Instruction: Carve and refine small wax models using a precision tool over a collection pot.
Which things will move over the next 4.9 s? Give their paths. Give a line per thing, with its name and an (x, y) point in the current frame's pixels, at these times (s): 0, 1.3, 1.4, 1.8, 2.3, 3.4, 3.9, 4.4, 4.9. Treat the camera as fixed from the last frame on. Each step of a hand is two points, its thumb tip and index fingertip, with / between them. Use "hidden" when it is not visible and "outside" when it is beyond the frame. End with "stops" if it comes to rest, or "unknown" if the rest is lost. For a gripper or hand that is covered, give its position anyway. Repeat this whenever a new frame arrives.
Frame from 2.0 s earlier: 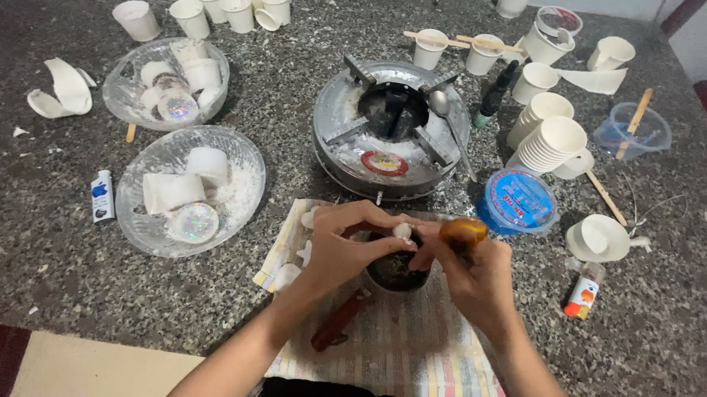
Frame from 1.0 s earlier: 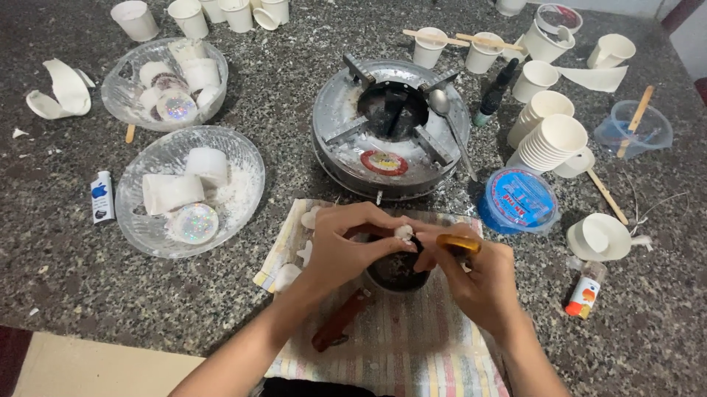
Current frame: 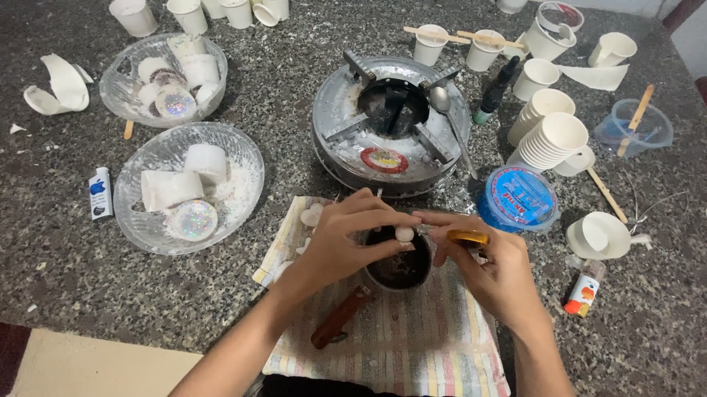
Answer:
amber-handled carving tool: (464, 237) (459, 249) (455, 251) (458, 251) (463, 245) (456, 253) (462, 254) stops
right hand: (446, 238)/(433, 237) (441, 243)/(423, 242) (446, 243)/(425, 243) (441, 247)/(424, 242) (443, 238)/(426, 234) (436, 248)/(421, 242) (438, 246)/(425, 244) stops

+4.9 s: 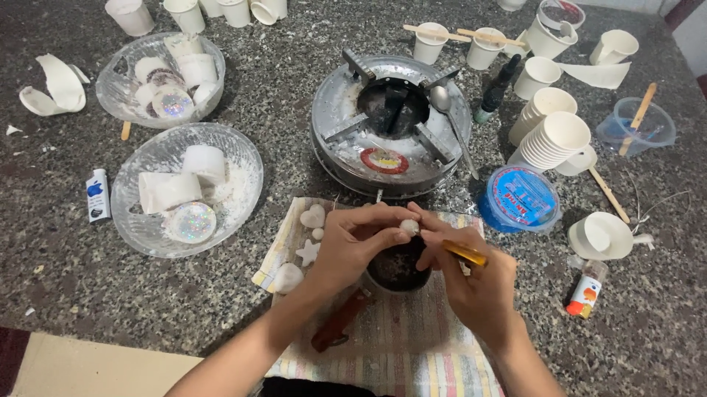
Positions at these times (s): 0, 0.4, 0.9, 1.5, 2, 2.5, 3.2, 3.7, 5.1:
small white wax ball: (409, 227) (413, 231) (410, 235) (407, 237) (408, 235) (407, 232) (404, 242) stops
amber-handled carving tool: (462, 251) (470, 243) (460, 251) (449, 264) (448, 262) (455, 251) (461, 231) (461, 237) (456, 234)
left hand: (408, 232)/(415, 216) (412, 238)/(415, 220) (410, 240)/(413, 223) (410, 244)/(410, 227) (411, 241)/(411, 225) (413, 241)/(411, 224) (415, 261)/(408, 236) (415, 253)/(406, 234) (416, 253)/(413, 235)
right hand: (437, 244)/(427, 237) (441, 238)/(432, 235) (439, 242)/(425, 238) (438, 253)/(422, 253) (439, 254)/(419, 248) (436, 250)/(421, 246) (433, 246)/(425, 240) stops

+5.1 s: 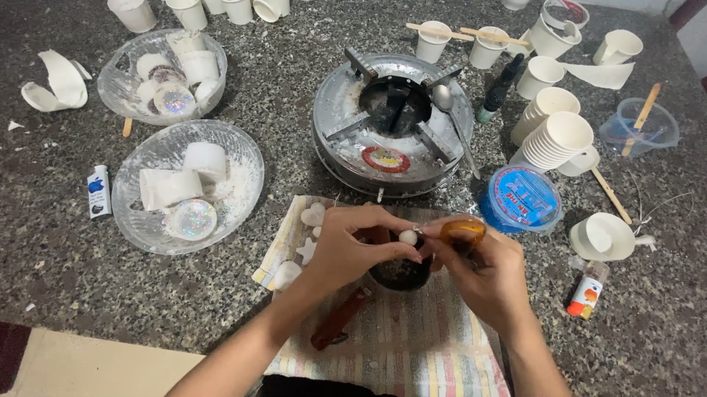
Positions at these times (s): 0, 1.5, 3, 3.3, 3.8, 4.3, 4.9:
amber-handled carving tool: (460, 233) (460, 247) (457, 247) (454, 254) (475, 238) (468, 236) (466, 248)
right hand: (433, 241)/(430, 235) (440, 241)/(425, 238) (439, 241)/(423, 235) (438, 248)/(418, 245) (434, 247)/(433, 243) (423, 245)/(419, 237) (434, 244)/(423, 237)

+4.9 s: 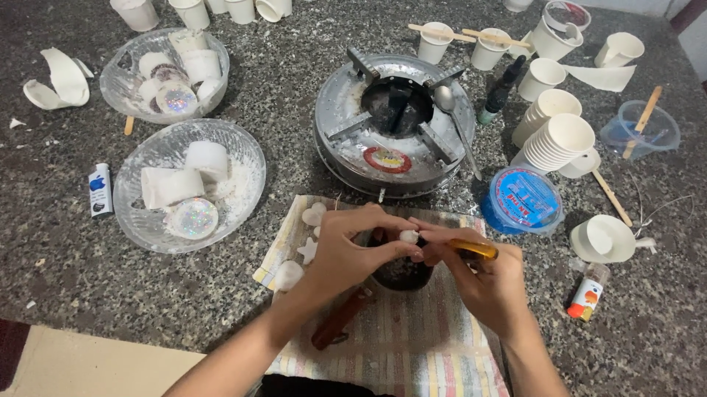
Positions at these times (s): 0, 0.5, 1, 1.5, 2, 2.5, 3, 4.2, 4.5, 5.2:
right hand: (438, 244)/(426, 237) (438, 242)/(426, 238) (437, 248)/(422, 253) (445, 246)/(428, 262) (442, 251)/(422, 248) (437, 256)/(421, 258) (442, 255)/(426, 243) stops

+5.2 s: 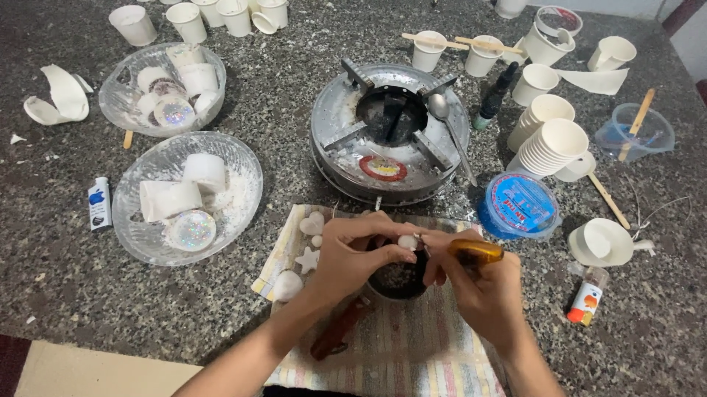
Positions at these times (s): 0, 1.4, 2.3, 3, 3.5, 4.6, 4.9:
amber-handled carving tool: (472, 250) (465, 261) (482, 248) (477, 249) (473, 270) (468, 266) (464, 274)
left hand: (415, 251)/(415, 231) (416, 253)/(414, 232) (416, 252)/(420, 223) (413, 243)/(423, 223) (410, 238)/(423, 234) (410, 246)/(425, 250) (408, 247)/(422, 251)

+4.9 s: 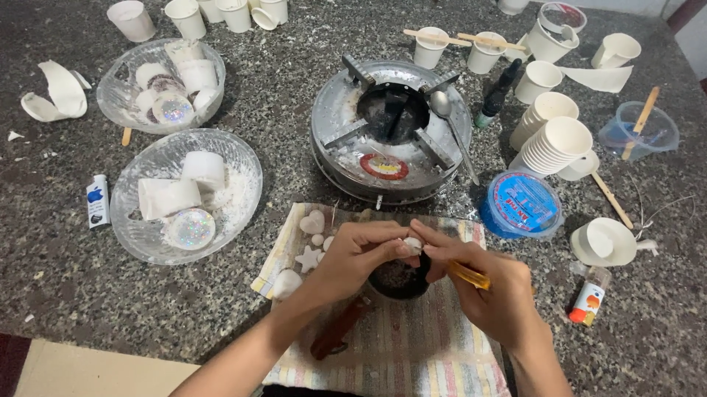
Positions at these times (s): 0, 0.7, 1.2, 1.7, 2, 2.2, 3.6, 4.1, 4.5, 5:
small white wax ball: (412, 245) (415, 258) (413, 256) (412, 256) (409, 255) (410, 253) (414, 236) (411, 237) (414, 235) (408, 229)
amber-handled carving tool: (466, 273) (483, 263) (480, 262) (470, 268) (466, 281) (469, 279) (473, 259) (472, 267) (484, 270) (473, 266)
left hand: (410, 245)/(424, 250) (417, 265)/(421, 255) (421, 274)/(422, 258) (422, 268)/(417, 262) (419, 266)/(416, 258) (420, 263)/(415, 260) (414, 240)/(427, 229) (408, 237)/(418, 227) (411, 239)/(420, 230) (408, 230)/(416, 225)
right hand: (446, 257)/(429, 257) (446, 263)/(431, 264) (445, 259)/(432, 263) (441, 260)/(425, 262) (436, 271)/(422, 264) (440, 267)/(425, 268) (442, 247)/(427, 237) (442, 253)/(429, 247) (445, 255)/(436, 250) (438, 252)/(422, 252)

